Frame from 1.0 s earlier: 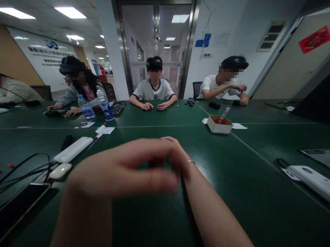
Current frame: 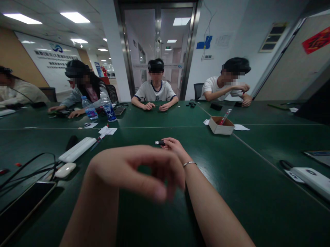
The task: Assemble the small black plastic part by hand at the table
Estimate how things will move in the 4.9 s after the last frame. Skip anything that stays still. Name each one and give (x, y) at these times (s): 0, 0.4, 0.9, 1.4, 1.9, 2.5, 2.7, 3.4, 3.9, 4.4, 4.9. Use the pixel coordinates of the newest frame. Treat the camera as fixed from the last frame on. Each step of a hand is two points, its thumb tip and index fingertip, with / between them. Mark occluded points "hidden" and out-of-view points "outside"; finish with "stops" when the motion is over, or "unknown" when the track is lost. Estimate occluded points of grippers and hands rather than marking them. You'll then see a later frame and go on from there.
left hand: (164, 153)/(163, 152) (153, 138)/(154, 149) (156, 139)/(156, 148) (159, 146)/(158, 142) (158, 144)/(158, 142) (157, 144)/(157, 142) (157, 144)/(157, 142) (157, 144)/(157, 142) (157, 144)/(157, 142) (156, 139)/(156, 149) (155, 138)/(155, 150)
right hand: (162, 141)/(162, 141) (161, 142)/(162, 140) (162, 142)/(162, 140) (163, 141)/(163, 140) (163, 140)/(162, 140) (162, 145)/(165, 133) (163, 139)/(163, 138) (163, 142)/(166, 133) (163, 141)/(164, 137) (162, 146)/(161, 141) (162, 147)/(161, 141)

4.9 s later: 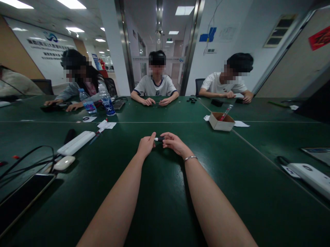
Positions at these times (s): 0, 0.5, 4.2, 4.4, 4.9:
small black plastic part with a silver tip: (159, 139) (158, 141) (158, 136) (155, 131) (160, 132)
left hand: (155, 132)/(154, 145) (157, 134)/(155, 145) (158, 136)/(159, 133) (155, 131)/(155, 128) (160, 133)/(159, 131)
right hand: (162, 142)/(161, 136) (158, 143)/(159, 139) (203, 156)/(196, 139) (163, 138)/(163, 131) (161, 132)/(164, 129)

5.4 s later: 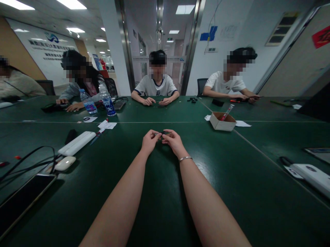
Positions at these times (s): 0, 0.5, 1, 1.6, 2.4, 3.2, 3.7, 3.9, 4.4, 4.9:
left hand: (162, 133)/(159, 134) (156, 130)/(156, 139) (152, 130)/(155, 144) (150, 130)/(152, 142) (155, 132)/(155, 139) (155, 132)/(155, 131) (154, 133)/(155, 131) (155, 133)/(154, 130) (155, 134)/(152, 129) (154, 133)/(155, 132)
right hand: (162, 135)/(164, 131) (158, 139)/(162, 134) (157, 142)/(161, 136) (157, 140)/(158, 136) (159, 138)/(160, 132) stops

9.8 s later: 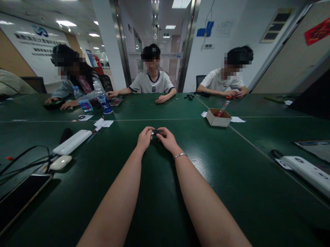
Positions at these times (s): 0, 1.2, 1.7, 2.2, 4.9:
small black plastic part with a silver tip: (157, 132) (157, 132) (156, 132) (157, 132) (164, 135)
left hand: (151, 131)/(154, 130) (151, 130)/(154, 129) (151, 131)/(154, 130) (151, 131)/(154, 130) (126, 146)/(125, 140)

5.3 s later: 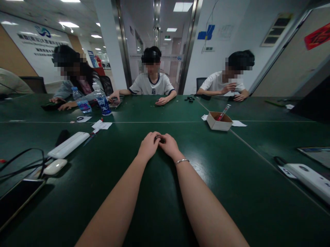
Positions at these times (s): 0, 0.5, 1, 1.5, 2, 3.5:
left hand: (159, 139)/(162, 137) (157, 139)/(158, 135) (155, 138)/(157, 139) (154, 134)/(155, 144) (149, 134)/(152, 148) (158, 138)/(159, 141)
right hand: (158, 142)/(157, 139) (161, 139)/(160, 134) (162, 139)/(162, 135) (161, 140)/(162, 135) (158, 142)/(160, 137) (164, 130)/(167, 136)

